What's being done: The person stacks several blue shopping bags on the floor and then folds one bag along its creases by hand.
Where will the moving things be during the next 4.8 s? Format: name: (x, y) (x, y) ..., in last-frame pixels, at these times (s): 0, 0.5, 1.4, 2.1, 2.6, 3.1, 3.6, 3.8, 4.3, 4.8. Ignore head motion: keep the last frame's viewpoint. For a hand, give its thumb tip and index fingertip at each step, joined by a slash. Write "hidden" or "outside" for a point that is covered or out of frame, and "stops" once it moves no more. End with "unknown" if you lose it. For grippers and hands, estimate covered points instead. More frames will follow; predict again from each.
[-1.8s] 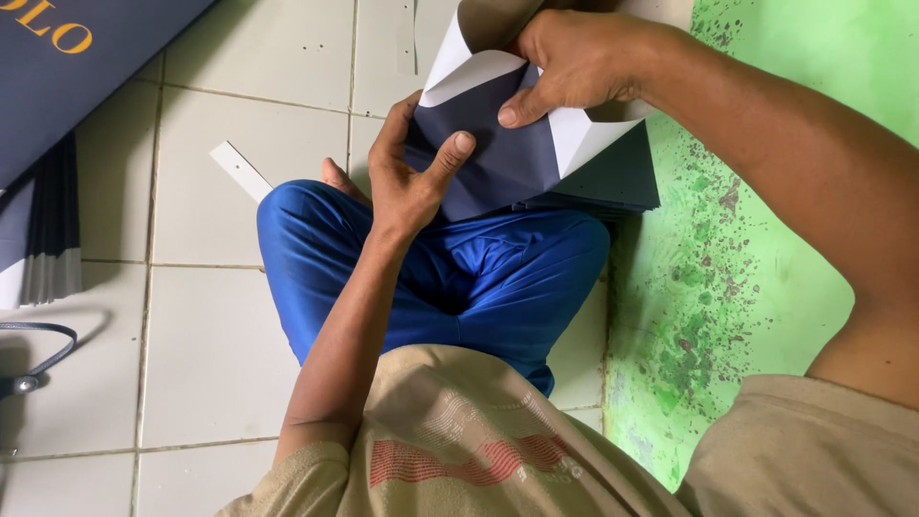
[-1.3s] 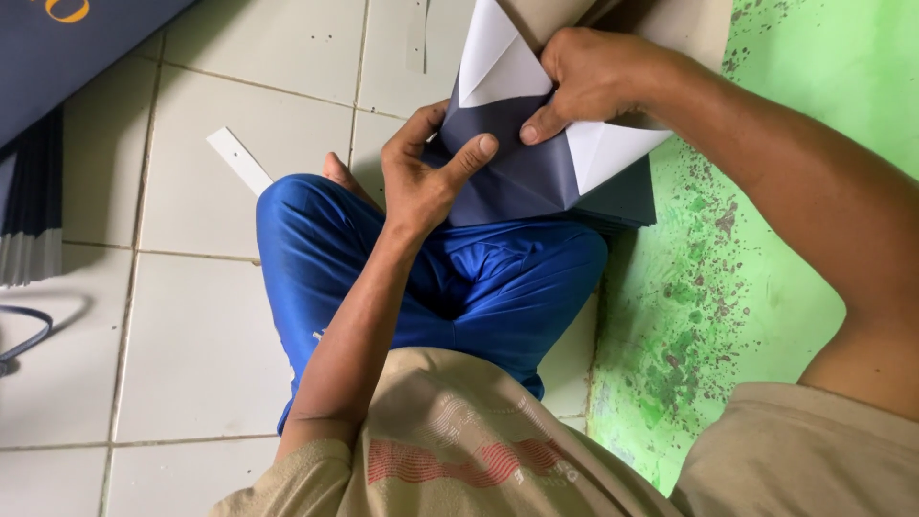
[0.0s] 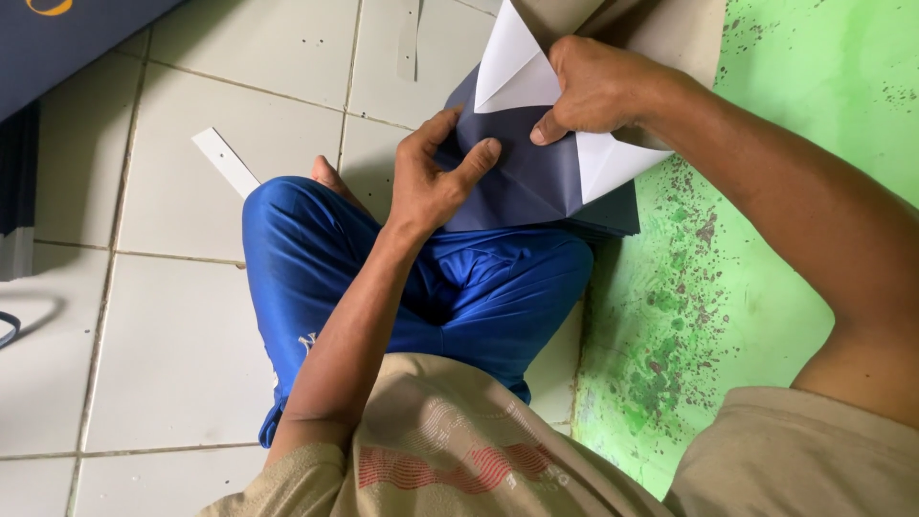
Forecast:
navy POLO paper shopping bag: (560, 108) (564, 117) (561, 131) (575, 123) (575, 121) (560, 114) (550, 114) (552, 118) (564, 121) (564, 123)
left hand: (496, 140)/(489, 117) (493, 127)/(493, 133) (480, 118)/(477, 100) (496, 132)/(490, 109) (519, 147)/(503, 112) (516, 139)/(502, 94) (548, 162)/(507, 101) (560, 176)/(511, 107) (541, 171)/(517, 101) (534, 149)/(521, 103)
right hand: (535, 139)/(552, 107) (521, 153)/(577, 121) (592, 188)/(575, 81) (566, 151)/(573, 65) (537, 65)/(573, 80) (544, 62)/(542, 41) (570, 67)/(570, 54) (600, 82)/(594, 70) (571, 81)/(574, 43) (547, 66)/(554, 52)

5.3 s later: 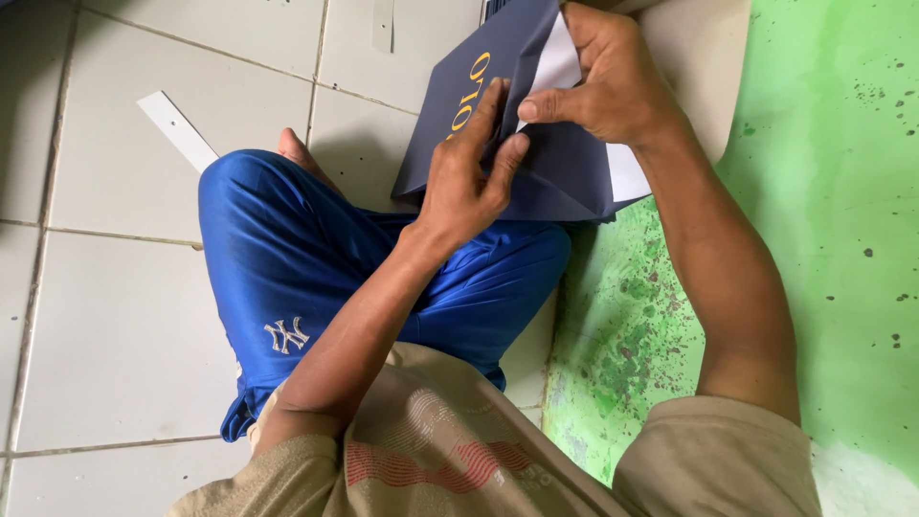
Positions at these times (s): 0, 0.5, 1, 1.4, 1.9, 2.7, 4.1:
navy POLO paper shopping bag: (553, 103) (546, 104) (527, 87) (491, 78) (508, 92) (524, 185) (526, 183)
left hand: (518, 140)/(496, 83) (494, 149)/(509, 96) (479, 115)/(478, 67) (479, 134)/(490, 90) (508, 135)/(502, 99) (491, 90)/(483, 95) (503, 53)/(485, 71)
right hand: (513, 113)/(515, 39) (491, 102)/(503, 48) (486, 73)/outside (517, 68)/outside (538, 61)/(558, 54) (529, 61)/(545, 45) (571, 22)/(584, 20)

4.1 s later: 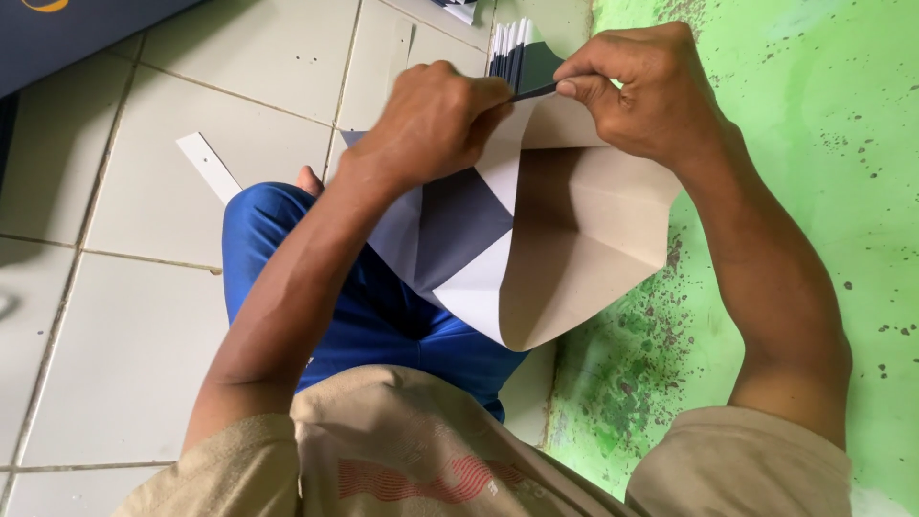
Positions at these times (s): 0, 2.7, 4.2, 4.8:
navy POLO paper shopping bag: (517, 213) (495, 119) (488, 127) (497, 127)
right hand: (552, 78)/(562, 77) (581, 144)/(580, 112) (574, 152)/(573, 167) (551, 162)/(544, 183)

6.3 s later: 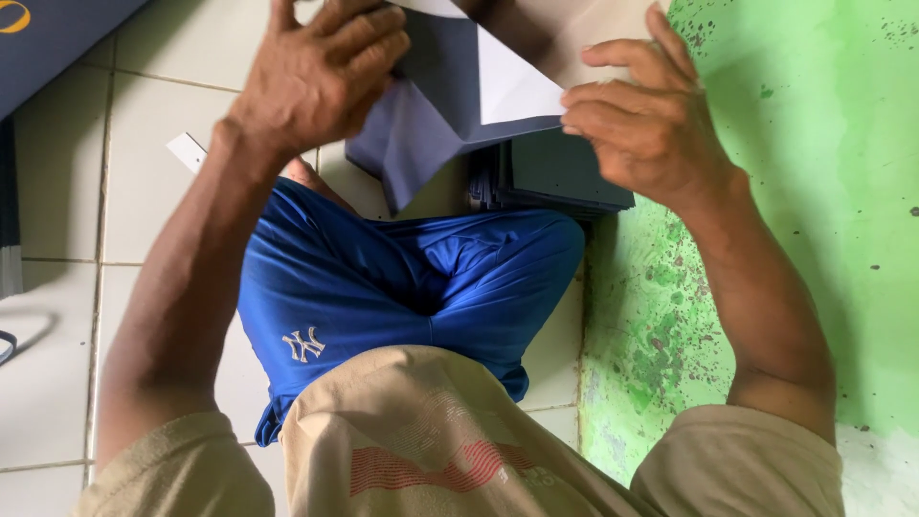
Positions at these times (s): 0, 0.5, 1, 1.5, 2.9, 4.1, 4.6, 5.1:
navy POLO paper shopping bag: (481, 79) (513, 96) (529, 103) (529, 106) (460, 117) (490, 67) (465, 47) outside
left hand: (387, 73)/(405, 42) (437, 72)/(434, 91) (419, 117)/(454, 48) (430, 145)/(427, 100) (405, 171)/(415, 167) (388, 141)/(427, 124) (313, 55)/(339, 54) (524, 77)/outside
right hand: (571, 104)/(566, 124) (492, 171)/(530, 138) (516, 148)/(523, 164) (477, 143)/(488, 137) (427, 179)/(438, 187) unknown

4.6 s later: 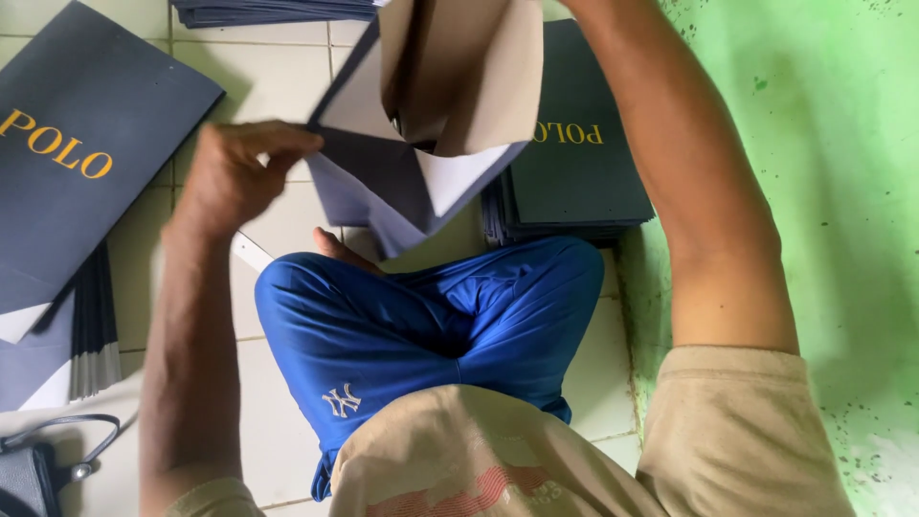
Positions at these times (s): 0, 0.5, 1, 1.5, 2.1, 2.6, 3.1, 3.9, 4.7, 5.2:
navy POLO paper shopping bag: (431, 115) (366, 92) (377, 82) (392, 108) (444, 129) (468, 144) (467, 152) (453, 136) (464, 135) (484, 142)
left hand: (303, 151)/(322, 147) (464, 143)/(429, 42) (405, 154)/(388, 148) (298, 162)/(304, 151) (347, 173)/(372, 156) (413, 222)/(416, 198) (382, 212)/(371, 167) (384, 133)/(361, 54) (385, 154)/(322, 73) (406, 134)/(417, 88)

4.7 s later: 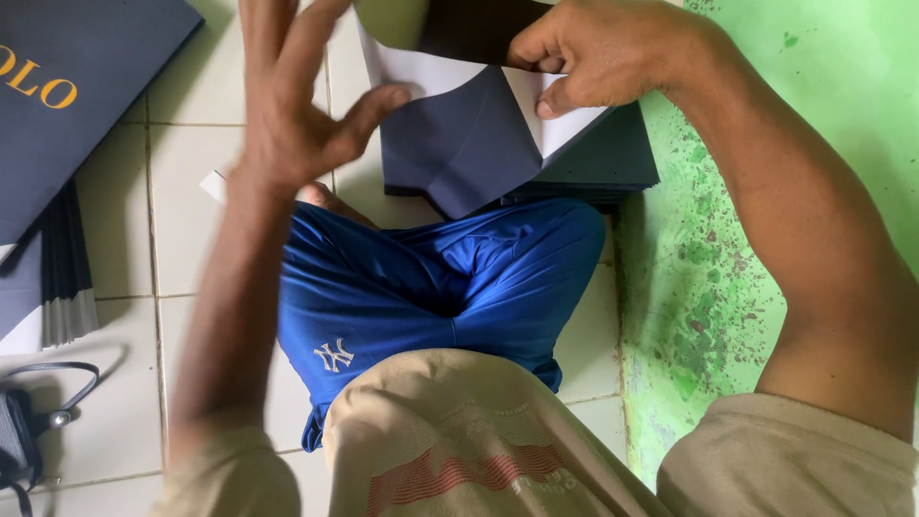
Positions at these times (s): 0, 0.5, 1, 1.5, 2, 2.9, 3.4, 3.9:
navy POLO paper shopping bag: (481, 83) (503, 93) (493, 93) (498, 89) (521, 93) (535, 89) (496, 135) (483, 184)
left hand: (401, 95)/outside (419, 78)/(433, 26) unknown
right hand: (546, 115)/(533, 107) (542, 121)/(523, 77) (493, 113)/(538, 88) (493, 119)/(524, 94) (471, 105)/(489, 81) (438, 33)/(471, 18) unknown

